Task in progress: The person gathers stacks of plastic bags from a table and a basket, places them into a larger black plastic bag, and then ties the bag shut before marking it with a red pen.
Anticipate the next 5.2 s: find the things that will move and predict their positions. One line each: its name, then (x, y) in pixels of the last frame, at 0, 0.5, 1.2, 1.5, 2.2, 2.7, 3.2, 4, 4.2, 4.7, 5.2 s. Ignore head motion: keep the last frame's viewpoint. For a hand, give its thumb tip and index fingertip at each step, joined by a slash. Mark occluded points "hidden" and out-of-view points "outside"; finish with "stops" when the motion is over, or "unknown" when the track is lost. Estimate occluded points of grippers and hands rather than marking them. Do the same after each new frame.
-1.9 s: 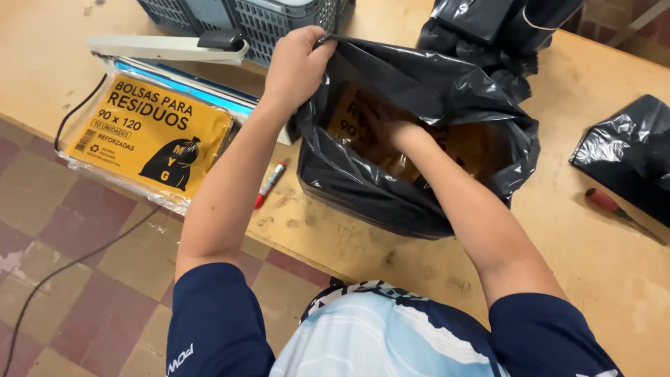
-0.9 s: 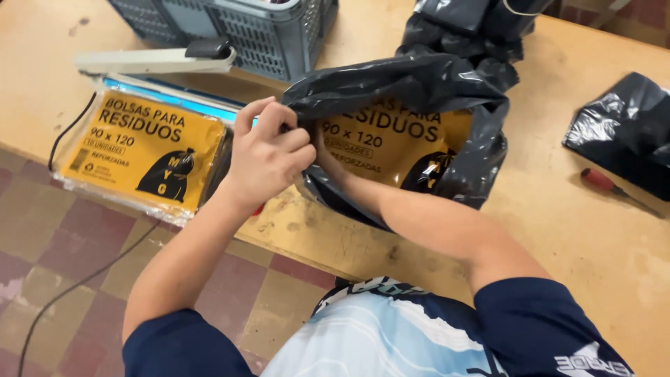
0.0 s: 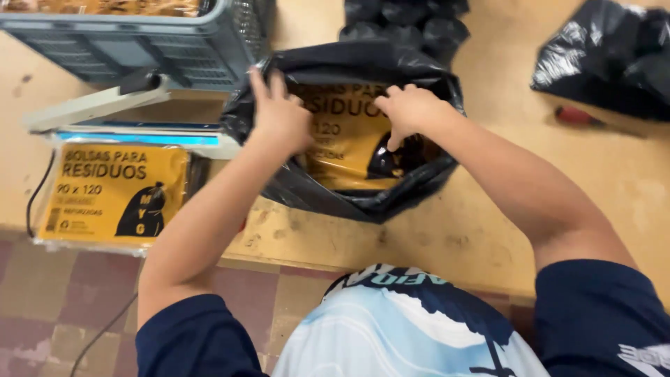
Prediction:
large black plastic bag: (343, 131) (254, 109) hidden hidden hidden hidden hidden hidden hidden hidden hidden
yellow trash bag packs: (351, 136) (279, 126) hidden hidden hidden hidden hidden hidden hidden hidden hidden
left hand: (313, 139)/(300, 113) (257, 149)/(259, 103) unknown
right hand: (388, 151)/(378, 107) (361, 137)/(371, 112) unknown

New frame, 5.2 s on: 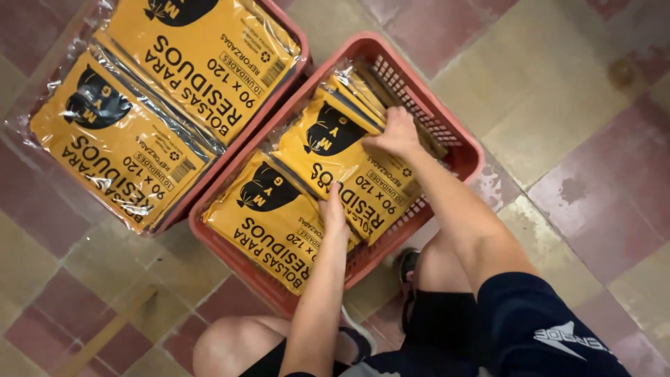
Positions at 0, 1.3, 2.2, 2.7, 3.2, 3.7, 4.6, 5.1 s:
thick stack of yellow trash bag packs: (351, 157) (355, 149) (344, 155) (351, 158) (351, 153) (349, 150) (320, 192) (303, 213)
left hand: (337, 178)/(328, 192) (328, 167)/(327, 183) (309, 178)/(320, 181) (319, 178)/(330, 179) (321, 179)/(325, 185) (312, 172)/(322, 174) (293, 205)/(302, 193) (262, 244)/(270, 219)
right hand: (364, 144)/(384, 121) (373, 145)/(394, 122) (335, 133)/(371, 127) (341, 143)/(362, 130) (359, 150)/(377, 120) (358, 140)/(384, 113) (317, 195)/(351, 141) (318, 197)/(326, 150)

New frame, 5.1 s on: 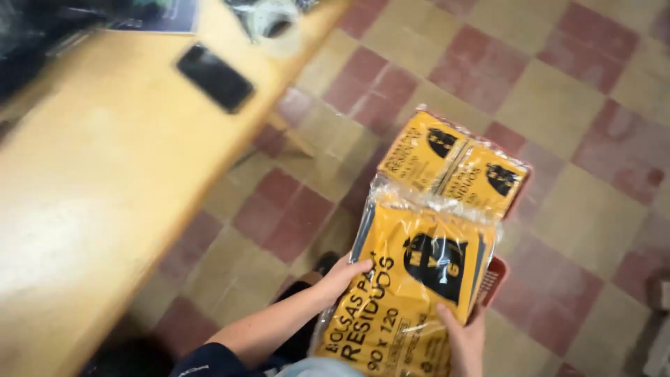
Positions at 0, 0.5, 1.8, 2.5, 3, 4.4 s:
thick stack of yellow trash bag packs: (414, 288) (272, 216) (191, 69) (192, 62) (179, 77) (179, 77)
yellow trash bag pack: hidden hidden hidden hidden (214, 69) (174, 212)
left hand: (374, 261)/(382, 249) (227, 206)/(236, 196) (185, 49)/(168, 34) (161, 101)/(151, 103) (136, 82)/(131, 90) (116, 255)/(106, 268)
right hand: (440, 302)/(467, 285) (307, 209)/(343, 187) (222, 99)/(228, 125) (253, 55)/(260, 27) (245, 65)/(258, 45) (146, 174)/(160, 169)

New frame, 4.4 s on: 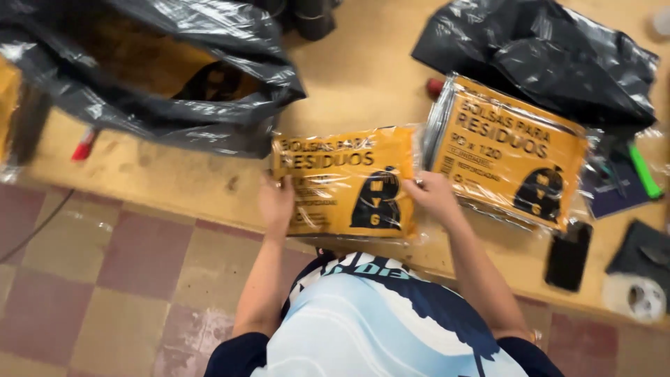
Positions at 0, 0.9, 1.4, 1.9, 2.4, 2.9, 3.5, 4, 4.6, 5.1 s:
yellow trash bag pack: (345, 183) (315, 182) (315, 182) (315, 182) (315, 182) hidden hidden hidden hidden hidden
yellow trash bag pack: (508, 150) (533, 141) (547, 135) (588, 154) (410, 180) (353, 179) (354, 180) (354, 180) hidden hidden
small bundle of yellow trash bag packs: hidden hidden hidden (508, 146) (508, 146) (508, 146) (529, 141) (617, 148) (368, 178) (333, 175)
left hand: (292, 178)/(274, 175) (448, 140)/(437, 135) (494, 120)/(469, 113) (608, 187)/(609, 156) (327, 182)/(325, 182) (287, 182)/(266, 182) (449, 125)/(432, 112) (557, 157)/(562, 148) (287, 173)/(277, 177) (297, 172)/(272, 181)
right hand: (405, 188)/(416, 197) (503, 194)/(515, 170) (495, 177)/(498, 159) (543, 145)/(533, 151) (483, 166)/(480, 186) (433, 176)/(437, 179) (473, 189)/(483, 177) (553, 175)/(560, 169) (428, 162)/(427, 172) (405, 158)/(409, 180)

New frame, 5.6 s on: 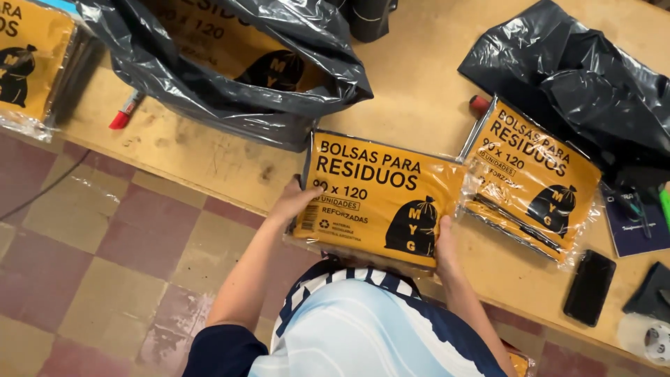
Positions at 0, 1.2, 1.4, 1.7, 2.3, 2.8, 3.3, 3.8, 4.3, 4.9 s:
large black plastic bag: (230, 63) (230, 63) (230, 63) (230, 63) (230, 63) (230, 63) (253, 13) (265, 31) (241, 23) (241, 15)
small bundle of yellow trash bag packs: (379, 201) (379, 262) (369, 284) (325, 319) (1, 292) (153, 96) (126, 94) (124, 56) (145, 33) (169, 46)
left hand: (336, 188)/(309, 177) (351, 243)/(325, 239) (344, 256)/(326, 243) (311, 272)/(307, 264) (65, 205)/(111, 126) (203, 62)/(234, 70) outside (174, 58)/(180, 59) (164, 92)/(157, 65) (171, 95)/(164, 80)
right hand: (433, 205)/(429, 219) (377, 212)/(405, 184) (389, 235)/(396, 220) (366, 285)/(368, 262) (270, 241)/(285, 201) (261, 163)/(278, 152) (228, 180)/(247, 172) (238, 127)/(265, 130) (257, 97)/(273, 103) (266, 117)/(282, 123)

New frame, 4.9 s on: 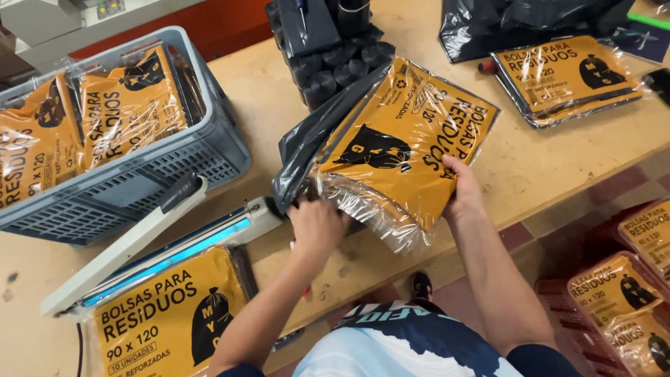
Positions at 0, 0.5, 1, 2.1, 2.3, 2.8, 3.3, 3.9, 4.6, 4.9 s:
large black plastic bag: (319, 141) (320, 149) (319, 157) (315, 191) (308, 190) (302, 185) (307, 191) (313, 184) (340, 157) (342, 156)
small bundle of yellow trash bag packs: (406, 147) (401, 143) (393, 154) (354, 127) (356, 128) (358, 116) (365, 115) (375, 118) (345, 121) (341, 126)
left hand: (349, 216)/(326, 217) (339, 199)/(332, 204) (318, 231)/(323, 234) (470, 152)/(466, 137) (457, 152)/(442, 154) (431, 170)/(423, 170) (431, 173)/(430, 169) (428, 168)/(416, 118) (393, 154)/(392, 134) (275, 179)/(289, 169)
right hand: (443, 157)/(439, 160) (438, 152)/(432, 156) (417, 173)/(423, 175) (365, 230)/(373, 228) (403, 231)/(408, 223) (456, 160)/(461, 157) (406, 61)/(408, 69) (453, 128)/(444, 127) (463, 171)/(443, 136) (398, 198)/(374, 169)

